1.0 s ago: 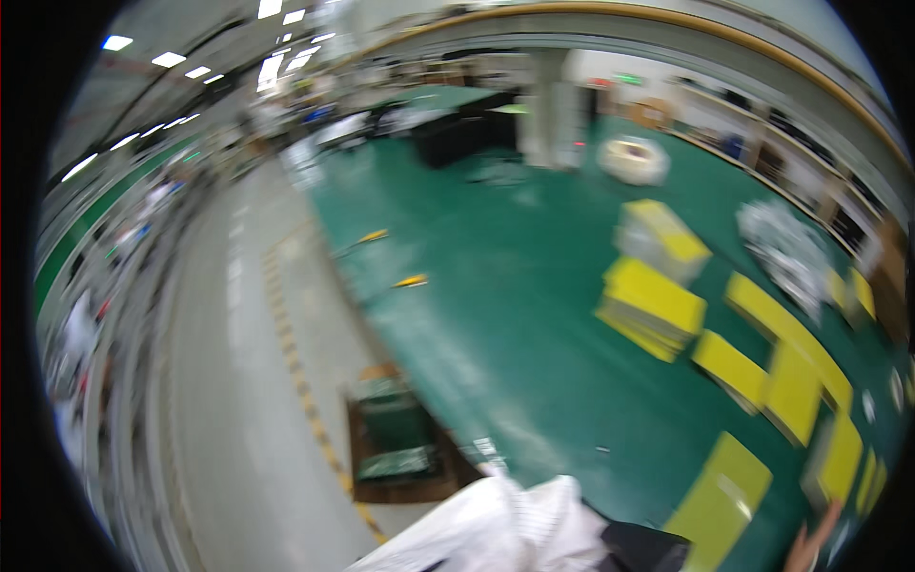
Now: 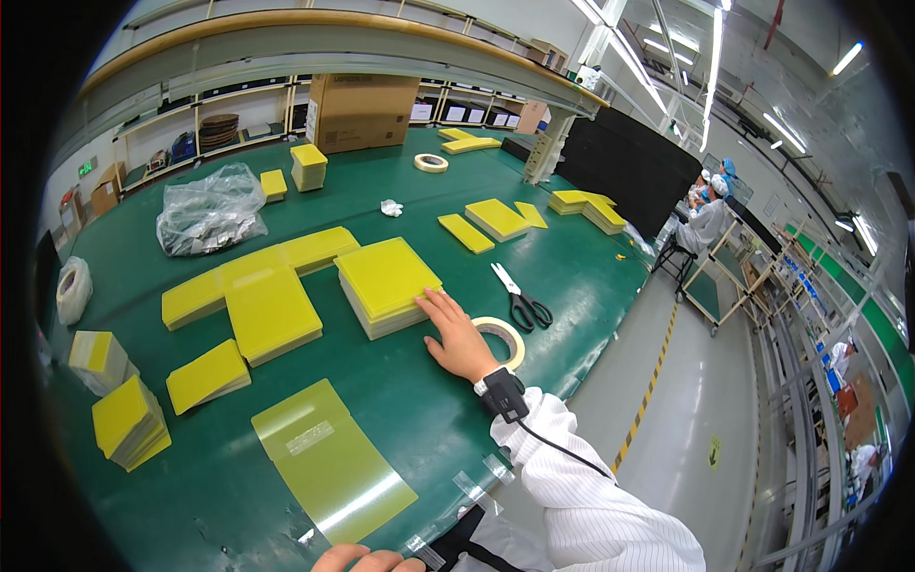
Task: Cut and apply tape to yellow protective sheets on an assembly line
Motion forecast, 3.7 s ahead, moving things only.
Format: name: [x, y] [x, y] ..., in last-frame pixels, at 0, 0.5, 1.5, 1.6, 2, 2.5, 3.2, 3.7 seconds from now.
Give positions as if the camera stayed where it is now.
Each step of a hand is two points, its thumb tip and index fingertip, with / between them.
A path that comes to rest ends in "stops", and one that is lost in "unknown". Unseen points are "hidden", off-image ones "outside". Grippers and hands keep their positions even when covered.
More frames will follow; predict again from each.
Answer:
left hand: outside outside/[430, 571] outside/[438, 564] [453, 566]/[438, 559] outside outside [233, 398]/[198, 356] [228, 397]/[197, 366]

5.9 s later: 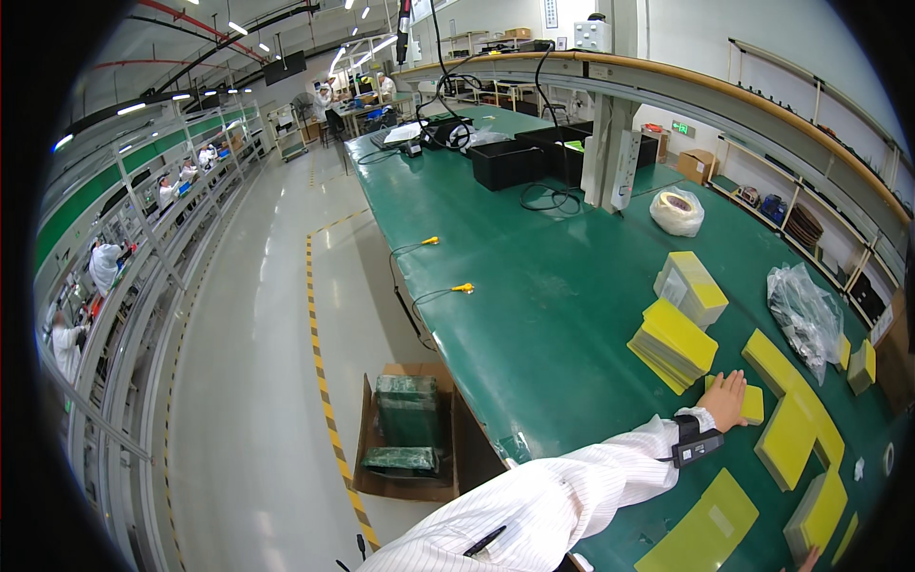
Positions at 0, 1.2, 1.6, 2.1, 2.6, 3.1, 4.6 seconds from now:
thin narrow yellow protective sheets: hidden hidden hidden hidden [729, 382] [741, 368] [745, 386]
left hand: [743, 427]/[742, 378] [734, 424]/[738, 390] [719, 406]/[732, 374] [719, 403]/[729, 368] [722, 398]/[727, 372] [721, 378]/[743, 361] [723, 390]/[751, 381]
right hand: [786, 567]/[817, 545] outside/[805, 560] outside/[808, 555] [778, 570]/[810, 546] unknown

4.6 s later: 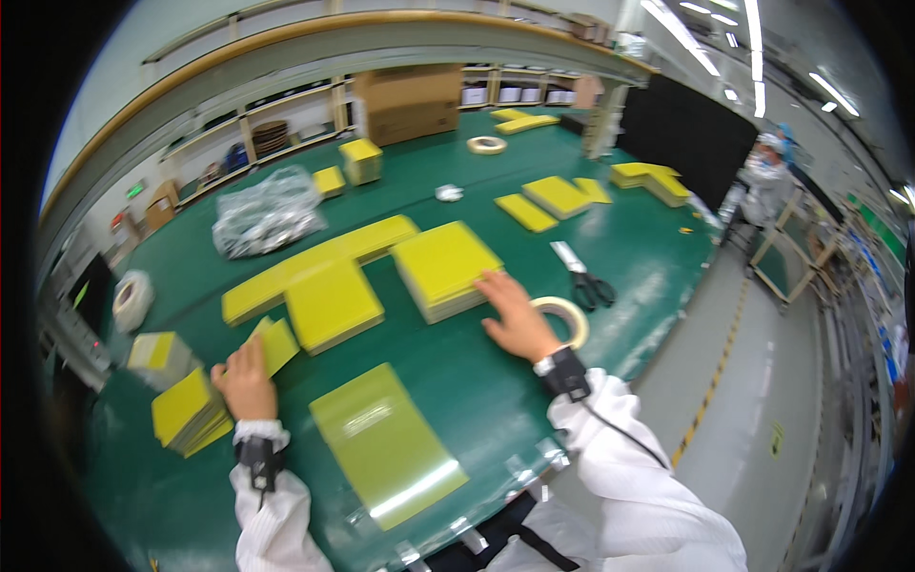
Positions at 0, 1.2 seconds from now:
roll of cream masking tape: [559, 325] [548, 340]
thin narrow yellow protective sheets: [257, 343] [340, 427]
left hand: [253, 369]/[254, 336] [334, 423]/[341, 401]
right hand: [492, 321]/[481, 283] [537, 376]/[542, 350]

